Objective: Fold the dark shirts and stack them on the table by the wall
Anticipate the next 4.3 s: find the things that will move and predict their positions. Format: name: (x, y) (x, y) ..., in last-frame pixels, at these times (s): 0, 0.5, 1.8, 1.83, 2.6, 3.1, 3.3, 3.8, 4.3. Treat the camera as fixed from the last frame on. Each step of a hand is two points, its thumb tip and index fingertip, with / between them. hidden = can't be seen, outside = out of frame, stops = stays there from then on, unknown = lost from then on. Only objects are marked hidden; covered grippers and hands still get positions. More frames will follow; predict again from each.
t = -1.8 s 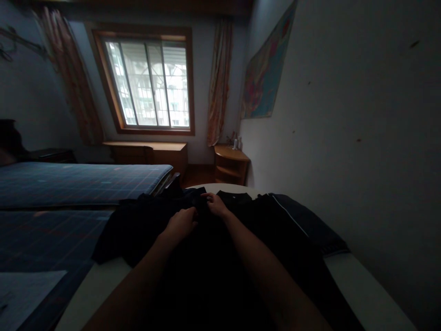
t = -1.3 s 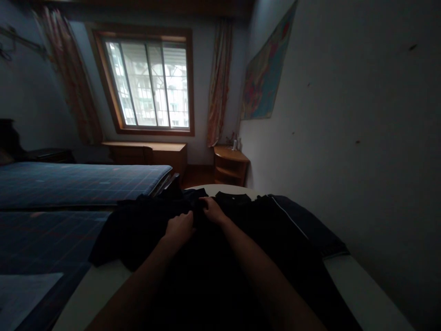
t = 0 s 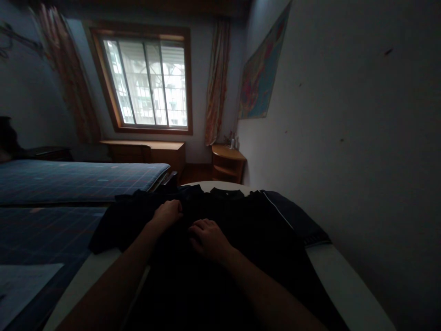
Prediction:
black T-shirt: (220, 244) (220, 244) (221, 246) (221, 246) (224, 243) (228, 238) stops
left hand: (180, 216)/(179, 213) (171, 234)/(173, 229) (174, 229)/(176, 228) (175, 229)/(177, 227) (191, 237)/(197, 233) (194, 243)/(202, 240) (193, 242)/(201, 239) (190, 238)/(199, 233) (178, 228)/(182, 225)
right hand: (192, 241)/(189, 233) (178, 248)/(184, 234) (187, 237)/(192, 222) (187, 236)/(193, 221) (193, 205)/(192, 204) (194, 197)/(195, 197) (199, 197)/(194, 191) (198, 197)/(199, 198) (208, 212)/(211, 212)

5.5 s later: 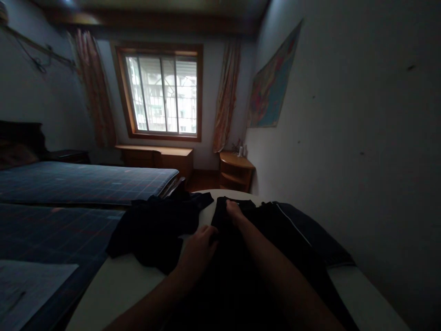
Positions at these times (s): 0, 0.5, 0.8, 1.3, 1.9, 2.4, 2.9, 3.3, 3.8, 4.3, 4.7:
black T-shirt: (245, 253) (253, 255) (253, 253) (252, 250) (254, 251) (253, 252) (253, 261) (252, 265) (253, 266) (254, 270) (256, 273)
left hand: (213, 242)/(219, 237) (232, 269)/(241, 258) (226, 257)/(235, 252) (235, 273)/(238, 248) (237, 272)/(237, 247) (237, 273)/(236, 247) (225, 287)/(227, 279) (230, 305)/(231, 277) outside/(237, 305) outside outside
right hand: (218, 203)/(221, 202) (228, 215)/(226, 201) (226, 206)/(227, 199) (220, 200)/(221, 200) (222, 203)/(223, 198) (224, 202)/(225, 196) (226, 222)/(230, 223) (230, 224)/(226, 222) (230, 226)/(229, 221) (234, 243)/(238, 248) (235, 243)/(237, 239)

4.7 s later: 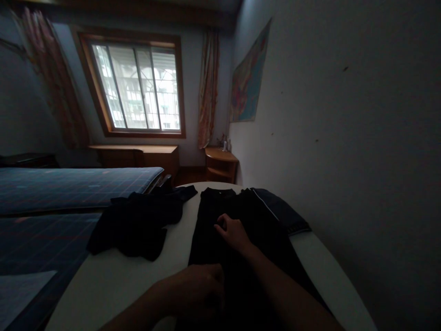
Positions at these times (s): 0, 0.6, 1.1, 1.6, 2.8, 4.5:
black T-shirt: (232, 246) (233, 248) (233, 247) (232, 245) (233, 243) (224, 236)
left hand: (210, 315)/(225, 319) (208, 250)/(217, 243) (196, 237)/(203, 227) (208, 242)/(212, 229) (251, 203)/(248, 198) unknown
right hand: (216, 227)/(218, 223) (217, 225)/(217, 222) (215, 224)/(212, 218) (255, 212)/(255, 211) (264, 237)/(254, 228) (235, 239)/(237, 236)

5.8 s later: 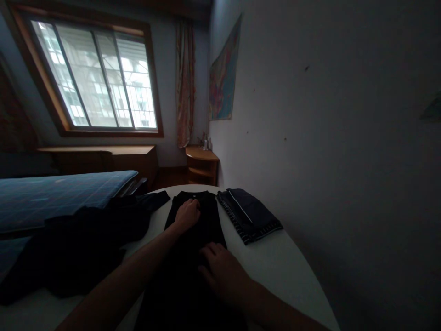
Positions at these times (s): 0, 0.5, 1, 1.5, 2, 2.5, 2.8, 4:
black T-shirt: (191, 250) (192, 250) (192, 238) (190, 245) (187, 262) (187, 259) (188, 259) (192, 246)
left hand: (196, 210)/(199, 207) (171, 217)/(176, 212) (175, 202)/(179, 199) (182, 254)/(179, 252) outside/(169, 318) outside outside outside
right hand: (201, 269)/(199, 257) (200, 253)/(198, 235) unknown

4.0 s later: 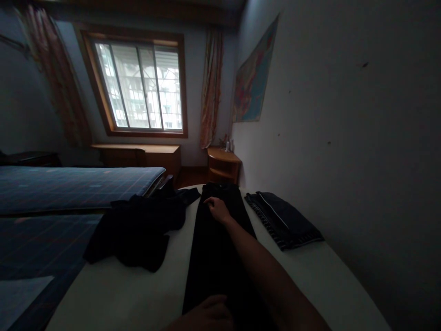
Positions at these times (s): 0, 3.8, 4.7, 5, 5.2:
right hand: (210, 206)/(205, 204) (241, 261)/(234, 255) (243, 194)/(240, 195) (245, 190)/(243, 191) (241, 191)/(239, 191)

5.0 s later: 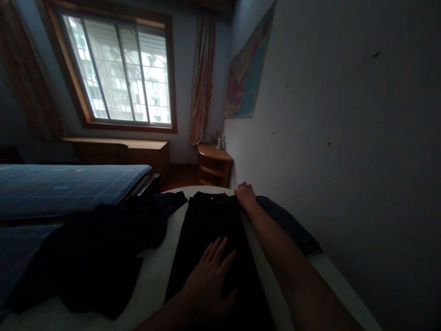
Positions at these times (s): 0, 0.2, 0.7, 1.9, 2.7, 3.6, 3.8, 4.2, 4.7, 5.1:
black T-shirt: (212, 253) (212, 253) (212, 253) (213, 253) (214, 253) (213, 265) (212, 265) (213, 256) (215, 272) (215, 280)
left hand: (231, 294)/(236, 253) (230, 281)/(231, 250) (228, 274)/(227, 244) (223, 264)/(225, 243) (214, 254)/(223, 247) (205, 249)/(210, 248) (208, 241)/(210, 243) (209, 230)/(213, 228) (197, 329)/outside outside
right hand: (237, 193)/(235, 194) (233, 194)/(230, 194) (227, 198)/(226, 195) (209, 201)/(209, 196) (228, 204)/(224, 202) (220, 243)/(222, 229) (220, 238)/(218, 226) (219, 225)/(218, 216) (226, 291)/(213, 276) (230, 320)/(220, 322)

